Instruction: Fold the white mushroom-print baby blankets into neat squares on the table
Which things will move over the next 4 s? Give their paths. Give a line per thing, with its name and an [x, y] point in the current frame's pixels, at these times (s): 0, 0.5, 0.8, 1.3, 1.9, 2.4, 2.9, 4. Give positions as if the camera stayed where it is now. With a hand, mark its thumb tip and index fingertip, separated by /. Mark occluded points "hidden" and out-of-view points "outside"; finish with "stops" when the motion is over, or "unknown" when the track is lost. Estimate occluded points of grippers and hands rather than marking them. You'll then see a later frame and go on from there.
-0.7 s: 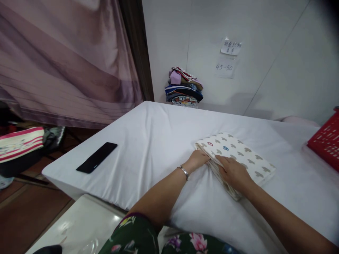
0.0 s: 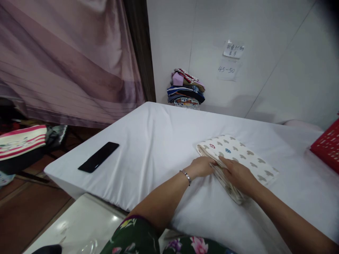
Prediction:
left hand: [213, 170]/[218, 167] [213, 169]/[217, 168] [210, 163]/[212, 164] [208, 159]/[212, 160] [204, 158]/[206, 159] [199, 151]/[202, 151] [196, 153]/[200, 151] [214, 149]/[216, 142]
right hand: [226, 168]/[219, 157] [228, 165]/[222, 155] [229, 163]/[223, 154] [228, 163]/[222, 155] [228, 164]/[222, 155] [228, 163]/[222, 155] [227, 165]/[220, 157] [228, 178]/[217, 165]

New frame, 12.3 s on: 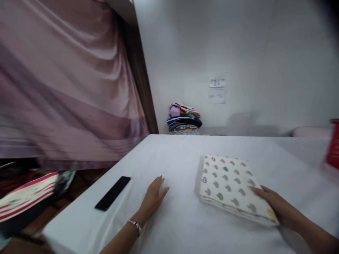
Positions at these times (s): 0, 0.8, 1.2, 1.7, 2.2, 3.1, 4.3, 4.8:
white mushroom-print baby blanket: hidden [242, 183] [241, 183] [236, 182] [233, 189] [239, 186] [241, 179] [240, 175]
left hand: [167, 189]/[165, 179] [219, 180]/[209, 170] [217, 182]/[208, 172] [218, 191]/[212, 181] [219, 196]/[213, 189] [219, 194]/[209, 181] [227, 210]/[239, 194] [228, 193]/[240, 179]

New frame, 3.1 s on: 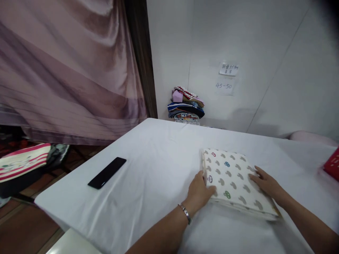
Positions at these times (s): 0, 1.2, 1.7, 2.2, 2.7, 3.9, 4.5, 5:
white mushroom-print baby blanket: [234, 182] [239, 177] [239, 173] [287, 170] [245, 210] [244, 206] stops
left hand: [214, 188]/[205, 173] [220, 203]/[235, 191] [223, 188]/[238, 177] [252, 171]/[271, 142] [215, 173]/[209, 162] [209, 168]/[208, 168] stops
right hand: [249, 172]/[253, 166] [269, 183]/[264, 175] [271, 181]/[262, 170] [331, 162]/[308, 166] [254, 175]/[249, 172] [232, 159]/[231, 160] [228, 161]/[224, 160] [228, 162]/[225, 164]

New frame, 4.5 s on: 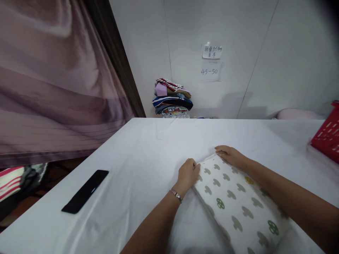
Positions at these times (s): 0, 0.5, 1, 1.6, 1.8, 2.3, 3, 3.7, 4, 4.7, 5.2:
left hand: [198, 165]/[196, 169] [198, 165]/[197, 168] [197, 165]/[196, 169] [202, 169]/[201, 167] [201, 169]/[202, 169] [201, 169]/[205, 170] [201, 170]/[202, 174] [201, 172]/[203, 176] [201, 173]/[205, 174] [202, 170]/[207, 171] [204, 170]/[204, 170]
right hand: [220, 154]/[216, 153] [219, 155]/[217, 158] [217, 153]/[215, 155] [218, 156]/[214, 157] [219, 156]/[215, 157] [219, 158]/[212, 158] [217, 158]/[216, 160] [216, 157]/[215, 160] [217, 158]/[217, 161] [218, 157]/[218, 160] [217, 156]/[214, 158]

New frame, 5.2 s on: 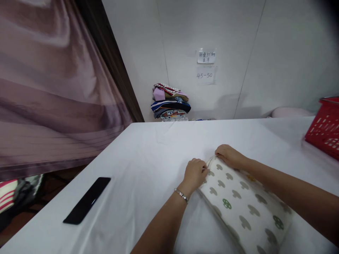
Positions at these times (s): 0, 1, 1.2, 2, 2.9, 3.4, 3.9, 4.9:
white mushroom-print baby blanket: [243, 201] [240, 202] [239, 201] [241, 200] [246, 204] [246, 195] [245, 195] [248, 198]
left hand: [207, 170]/[207, 170] [201, 165]/[203, 167] [200, 165]/[203, 167] [201, 165]/[203, 167] [202, 165]/[203, 167] [203, 165]/[203, 166] [192, 159]/[193, 165] [197, 171]/[195, 166]
right hand: [219, 155]/[216, 158] [215, 159]/[215, 150] [213, 157]/[213, 151] [220, 155]/[219, 155] [215, 182]/[210, 167] [214, 225]/[205, 194] [224, 216]/[205, 194] [223, 223]/[207, 197]

